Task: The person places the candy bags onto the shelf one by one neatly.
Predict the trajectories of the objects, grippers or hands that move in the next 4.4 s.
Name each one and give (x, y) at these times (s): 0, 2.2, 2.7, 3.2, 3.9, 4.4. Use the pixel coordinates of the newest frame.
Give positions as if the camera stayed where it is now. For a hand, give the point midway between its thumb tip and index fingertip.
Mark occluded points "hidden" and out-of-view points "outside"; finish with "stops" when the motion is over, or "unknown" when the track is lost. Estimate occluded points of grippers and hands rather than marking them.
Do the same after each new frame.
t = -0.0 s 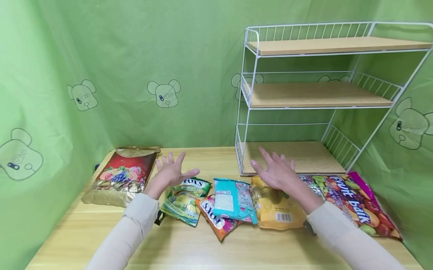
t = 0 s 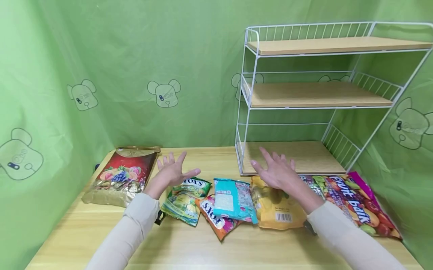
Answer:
white wire three-tier shelf with wooden boards: (313, 95) (313, 95) (313, 95) (313, 95) (302, 95) hidden
left hand: (203, 160) (258, 147) (256, 150) (254, 150) (243, 151) unknown

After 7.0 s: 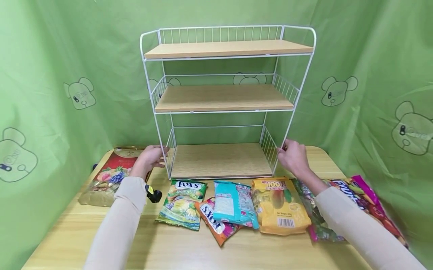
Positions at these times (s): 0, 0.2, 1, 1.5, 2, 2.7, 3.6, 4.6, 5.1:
right hand: (288, 151) (288, 151) (288, 151) (288, 151) (289, 151) (289, 154) (295, 187) (294, 192) (292, 181)

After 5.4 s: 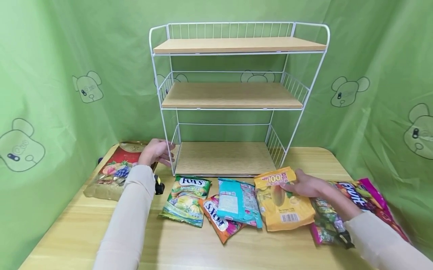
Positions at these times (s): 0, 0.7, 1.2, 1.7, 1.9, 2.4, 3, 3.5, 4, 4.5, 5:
yellow mango candy bag: (283, 199) (283, 196) (282, 195) (282, 195) (282, 195) (281, 194) (280, 194) (282, 192) (282, 188) (279, 180) (270, 167)
right hand: (298, 179) (298, 179) (299, 181) (300, 178) (299, 178) (296, 178) (296, 177) (296, 175) (297, 169) (291, 164) (283, 152)

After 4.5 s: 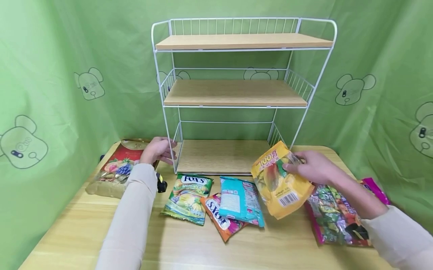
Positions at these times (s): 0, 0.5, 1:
yellow mango candy bag: (281, 179) (274, 166) (266, 144)
right hand: (294, 163) (286, 151) (279, 126)

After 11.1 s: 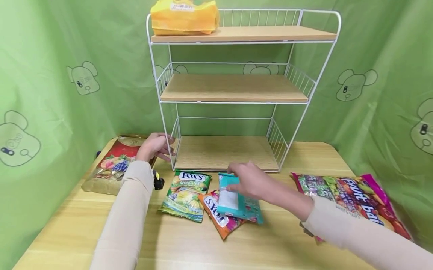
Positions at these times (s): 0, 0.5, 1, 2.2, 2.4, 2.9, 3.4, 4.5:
teal Fox's candy bag: (239, 198) (239, 198) (238, 196) (237, 192) (237, 189) (260, 178) (275, 191) (269, 195)
right hand: (237, 181) (241, 199) (243, 207) (245, 199) (250, 196) (268, 165) (284, 171) (278, 170)

